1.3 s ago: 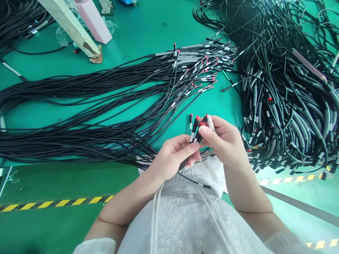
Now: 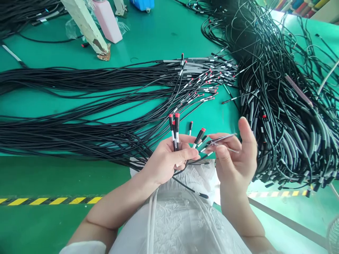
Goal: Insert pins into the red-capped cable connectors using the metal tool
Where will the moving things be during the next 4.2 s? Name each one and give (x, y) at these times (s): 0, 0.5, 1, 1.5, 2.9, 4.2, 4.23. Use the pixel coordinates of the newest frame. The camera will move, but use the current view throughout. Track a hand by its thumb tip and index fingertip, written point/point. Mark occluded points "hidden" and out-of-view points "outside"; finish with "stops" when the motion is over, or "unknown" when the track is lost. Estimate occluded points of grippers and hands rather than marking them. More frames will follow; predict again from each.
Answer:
small metal clipper tool: (221, 142) (205, 148) (204, 148) (204, 148) (219, 135) (207, 144) (208, 144)
bunch of red-capped black cables: (177, 135) (175, 136) (174, 136) (173, 136) (180, 136) (173, 145) (173, 145)
left hand: (204, 151)/(198, 143) (201, 150)/(195, 143) (200, 149)/(192, 144) (199, 150)/(191, 144) (190, 140)/(199, 143) (198, 145)/(195, 138) (198, 145)/(195, 139)
right hand: (218, 146)/(235, 125) (200, 155)/(219, 148) (199, 154)/(219, 149) (198, 152)/(213, 148) (211, 139)/(221, 130) (201, 154)/(225, 147) (200, 154)/(224, 148)

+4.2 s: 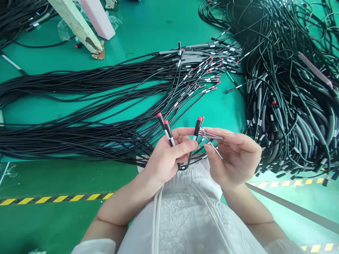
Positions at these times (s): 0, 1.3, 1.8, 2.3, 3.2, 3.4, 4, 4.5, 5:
small metal clipper tool: (211, 138) (208, 140) (223, 127) (223, 132) (216, 144) (215, 145) (216, 145) (213, 145) (216, 131)
bunch of red-capped black cables: (175, 141) (175, 142) (191, 141) (193, 146) (188, 147) (187, 147) (187, 147) (187, 145) (200, 149)
left hand: (201, 140)/(198, 133) (198, 140)/(199, 150) (209, 145)/(207, 147) (207, 145)/(207, 146) (204, 144)/(202, 153) (203, 144)/(204, 147) (207, 144)/(201, 140) (205, 141)/(199, 141) (218, 152)/(215, 166)
right hand: (204, 149)/(229, 141) (202, 146)/(220, 140) (206, 137)/(206, 141) (215, 131)/(207, 141) (209, 154)/(232, 144) (209, 151)/(228, 146) (208, 154)/(233, 147) (204, 149)/(221, 144) (206, 135)/(209, 145)

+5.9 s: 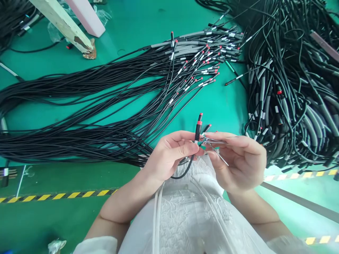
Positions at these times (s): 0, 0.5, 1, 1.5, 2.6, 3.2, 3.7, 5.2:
small metal clipper tool: (212, 144) (211, 145) (217, 141) (209, 145) (226, 124) (235, 120) (192, 115) (182, 139)
bunch of red-capped black cables: (197, 142) (196, 143) (193, 143) (193, 145) (184, 152) stops
single red-capped black cable: hidden hidden hidden hidden (154, 117) (203, 117) (182, 131) (164, 131)
left hand: (202, 143)/(200, 138) (202, 146)/(197, 141) (197, 143)/(203, 139) (198, 144)/(203, 140) (163, 116)/(158, 117) (200, 125)/(198, 132) (188, 143)/(185, 143) (169, 146)/(170, 138)
right hand: (208, 155)/(233, 142) (204, 155)/(224, 145) (209, 151)/(235, 141) (202, 153)/(221, 144) (218, 128)/(229, 121) (231, 119)/(220, 125) (182, 118)/(181, 133) (179, 148)/(190, 136)

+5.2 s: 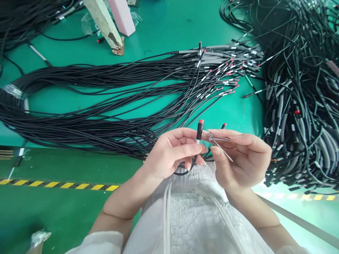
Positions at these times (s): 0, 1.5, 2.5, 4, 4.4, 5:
small metal clipper tool: (218, 141) (235, 139) (242, 138) hidden hidden (282, 123)
single red-capped black cable: (200, 132) (211, 140) hidden hidden hidden hidden
bunch of red-capped black cables: hidden hidden (194, 105) (225, 97) (224, 96) (229, 104)
left hand: (205, 146)/(203, 139) (214, 155)/(213, 153) (184, 119)/(181, 118) (233, 109)/(218, 111) (233, 102)/(224, 112) (234, 123)/(227, 130)
right hand: (209, 150)/(234, 139) (226, 144)/(250, 136) (237, 140)/(245, 135) unknown

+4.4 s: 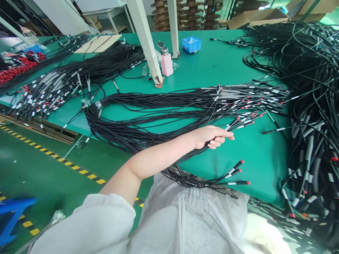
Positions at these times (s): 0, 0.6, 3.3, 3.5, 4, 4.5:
small metal clipper tool: hidden (282, 160) (256, 160) (248, 158) (258, 157) (240, 160)
bunch of red-capped black cables: (233, 126) (231, 134) (207, 133) (212, 137) (205, 136) (201, 135)
left hand: (241, 133)/(234, 140) (232, 150)/(229, 156) (218, 157)/(219, 155) (221, 164)/(222, 161) (215, 162)/(218, 159) (212, 160)/(219, 158)

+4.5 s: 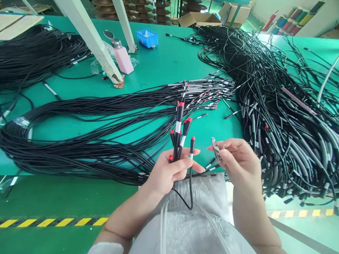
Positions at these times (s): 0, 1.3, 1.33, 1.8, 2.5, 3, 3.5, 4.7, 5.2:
small metal clipper tool: (216, 150) (206, 153) (206, 153) (202, 154) (201, 156) (216, 148) (216, 147) (204, 156) (200, 155)
bunch of red-capped black cables: (179, 135) (183, 134) (183, 135) (185, 134) (201, 139) (178, 139) (185, 139) (182, 137) (180, 138)
left hand: (194, 157)/(199, 153) (197, 156)/(196, 149) (198, 156)/(195, 149) (201, 164)/(193, 152) (205, 167)/(201, 157) (198, 157)/(193, 160) (198, 160)/(196, 154) (195, 155)/(194, 150) (196, 157)/(191, 151)
right hand: (218, 149)/(218, 142) (204, 163)/(220, 153) (204, 163)/(219, 153) (201, 165)/(212, 154) (190, 161)/(197, 166) (213, 148)/(207, 159) (214, 152)/(222, 133) (200, 163)/(213, 155) (197, 163)/(208, 154)

